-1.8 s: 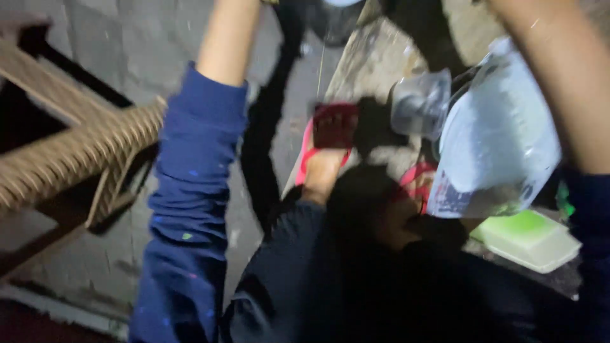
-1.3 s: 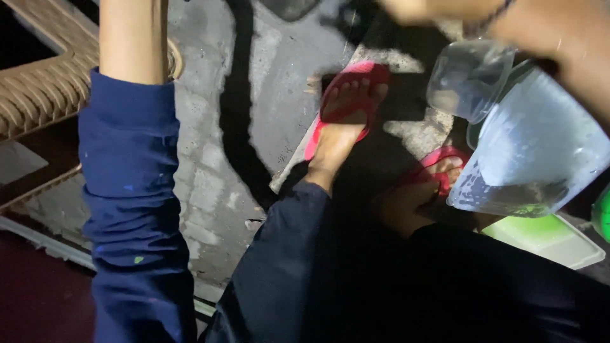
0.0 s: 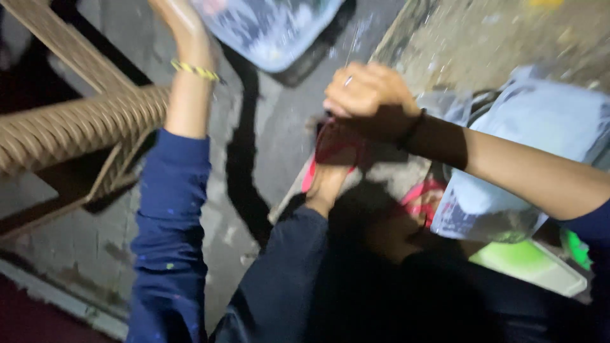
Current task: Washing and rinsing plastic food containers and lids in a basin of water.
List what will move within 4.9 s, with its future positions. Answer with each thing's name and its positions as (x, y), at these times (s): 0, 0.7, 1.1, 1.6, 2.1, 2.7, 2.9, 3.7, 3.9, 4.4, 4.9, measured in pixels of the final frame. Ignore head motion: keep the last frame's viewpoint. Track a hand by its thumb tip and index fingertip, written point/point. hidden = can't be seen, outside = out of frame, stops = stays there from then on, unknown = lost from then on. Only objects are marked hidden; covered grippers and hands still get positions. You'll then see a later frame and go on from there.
clear rectangular plastic container: (272, 24) outside outside outside outside outside outside outside outside outside outside
right hand: (336, 108)/(332, 98) outside outside outside outside outside outside outside outside outside outside

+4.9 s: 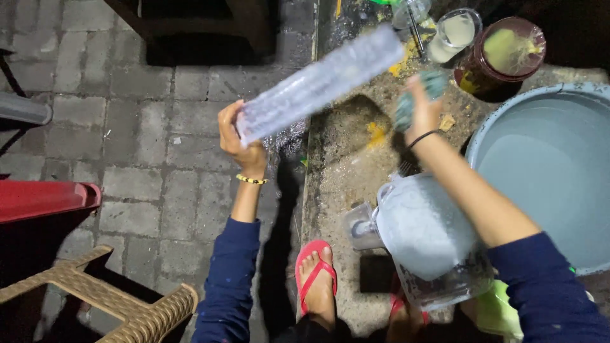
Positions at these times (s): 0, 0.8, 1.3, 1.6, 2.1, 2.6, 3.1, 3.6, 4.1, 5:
clear rectangular plastic container: (319, 86) (313, 141) (356, 106) (354, 85) (374, 114) (371, 115) (380, 104) (390, 76) (404, 78) (407, 95)
green scouring sponge: (421, 95) (349, 115) (523, 168) (550, 325) hidden hidden hidden hidden hidden hidden
left hand: (246, 121)/(242, 103) (310, 158)/(322, 157) (305, 99)/(302, 99) (296, 49)/(308, 37) (380, 44)/(369, 32) (378, 51)/(365, 53) (395, 45)/(377, 42) (329, 56)/(358, 20) (402, 111)/(418, 116) (376, 90)/(408, 74)
right hand: (403, 85)/(415, 88) (345, 121)/(340, 109) (514, 180)/(506, 157) (551, 324)/(555, 309) (549, 187)/(545, 187) (520, 25)/(485, 25) (529, 113)/(505, 114) (571, 136)/(568, 136) (498, 80)/(454, 81) (506, 74)/(487, 70)

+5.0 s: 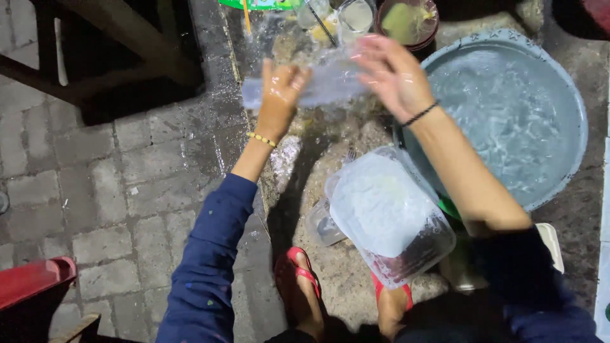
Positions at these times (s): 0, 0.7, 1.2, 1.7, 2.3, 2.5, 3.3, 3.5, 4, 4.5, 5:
clear rectangular plastic container: (315, 86) (328, 65) (336, 74) (333, 78) (328, 75) (327, 76) (302, 82) (304, 92) (310, 100) (316, 82) (308, 89)
left hand: (288, 89)/(306, 68) (251, 90)/(249, 75) (253, 101)/(256, 85) (248, 92)/(256, 81) (244, 87)/(252, 75) (246, 89)/(254, 76) (237, 94)/(240, 90) (249, 88)/(253, 90) (273, 61)/(269, 68) (281, 60)/(272, 43) (262, 95)/(273, 73)
right hand: (384, 44)/(371, 44) (322, 108)/(309, 97) (313, 123)/(284, 125) (315, 124)/(289, 132) (317, 129)/(300, 138) (319, 127)/(307, 137) (476, 124)/(491, 119) (475, 102)/(453, 103) (437, 43)/(430, 42) (407, 51)/(384, 64) (480, 112)/(481, 110)

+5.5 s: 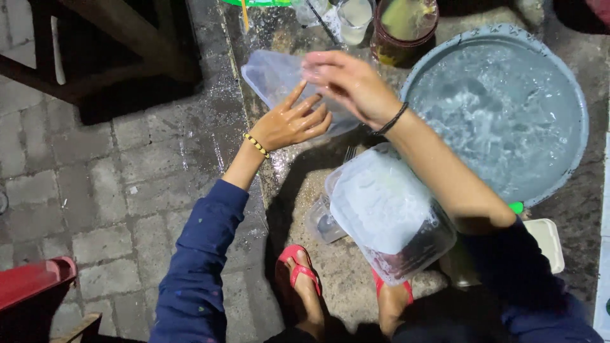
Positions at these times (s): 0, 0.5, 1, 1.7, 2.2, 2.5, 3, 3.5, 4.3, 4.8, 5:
clear rectangular plastic container: (291, 88) (356, 23) (535, 110) (490, 121) (499, 115) (500, 119) (491, 115) (490, 121) (527, 90) (513, 49) (485, 58)
left hand: (314, 112)/(329, 114) (304, 51)/outside (475, 73)/(509, 50) (414, 129)/(413, 131) (422, 114)/(417, 114) (434, 107)/(422, 104) (426, 113)/(416, 101) (417, 122)/(414, 120) (465, 110)/(475, 57) (432, 56)/outside (425, 51)/outside
right hand: (324, 66)/(312, 55) (448, 79)/(530, 42) (495, 127)/(546, 112) (425, 137)/(434, 128) (445, 145)/(447, 109) (491, 132)/(505, 107) (505, 112)/(515, 103) (482, 83)/(465, 81) (467, 129)/(463, 132) (512, 125)/(502, 124) (527, 36)/(486, 42)

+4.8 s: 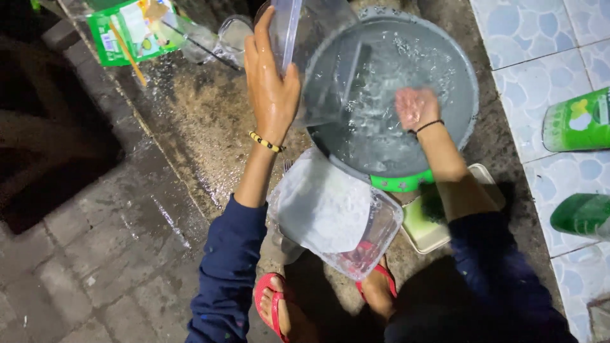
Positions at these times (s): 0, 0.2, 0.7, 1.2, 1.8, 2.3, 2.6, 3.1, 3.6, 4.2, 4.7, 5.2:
clear rectangular plastic container: (319, 59) (316, 68) (316, 68) (368, 57) (443, 76) (528, 94) (530, 89) (508, 65) stops
clear rectangular plastic lid: (335, 214) (335, 214) (335, 214) (335, 214) (335, 214) (335, 214) (337, 216) (210, 154) (209, 117) (199, 115) (208, 135) (207, 147)
left hand: (288, 70)/(273, 9) (288, 64)/(274, 14) (279, 67)/(270, 15) (292, 56)/(298, 43) (369, 102)/(331, 71) (311, 168)/(310, 149) (281, 191)/(278, 189) (135, 149)/(140, 148) (163, 114)/(165, 107) (219, 159)/(240, 157) (222, 172)/(242, 170) (215, 167)/(232, 162)
right hand: (416, 91)/(407, 92) (366, 23)/(339, 38) (419, 102)/(414, 100) (382, 57)/(443, 17) (399, 116)/(423, 98) (525, 95)/(501, 103) (508, 93)/(532, 100) (401, 102)/(396, 104) (260, 37)/(241, 34) (320, 85)/(298, 101) (403, 95)/(412, 104) (263, 122)/(249, 111)

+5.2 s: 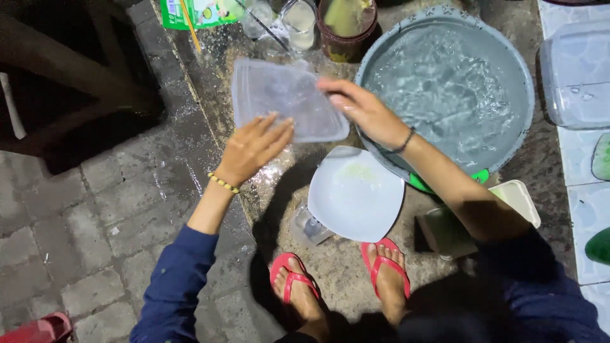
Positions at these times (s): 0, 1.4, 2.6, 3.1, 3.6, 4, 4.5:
clear rectangular plastic lid: (288, 101) (416, 112) (408, 94) (387, 79) (386, 88) (452, 55) (603, 78)
left hand: (276, 129)/(294, 127) (377, 112)/(373, 90) (375, 86)/(371, 70) (357, 67)/(358, 53) (371, 82)/(366, 64) (394, 83)/(420, 57) (376, 124)/(416, 88)
right hand: (337, 90)/(321, 80) (474, 104)/(473, 103) (483, 106)/(479, 102) (472, 106)/(472, 104) (451, 47)/(417, 46) (466, 86)/(526, 47) outside

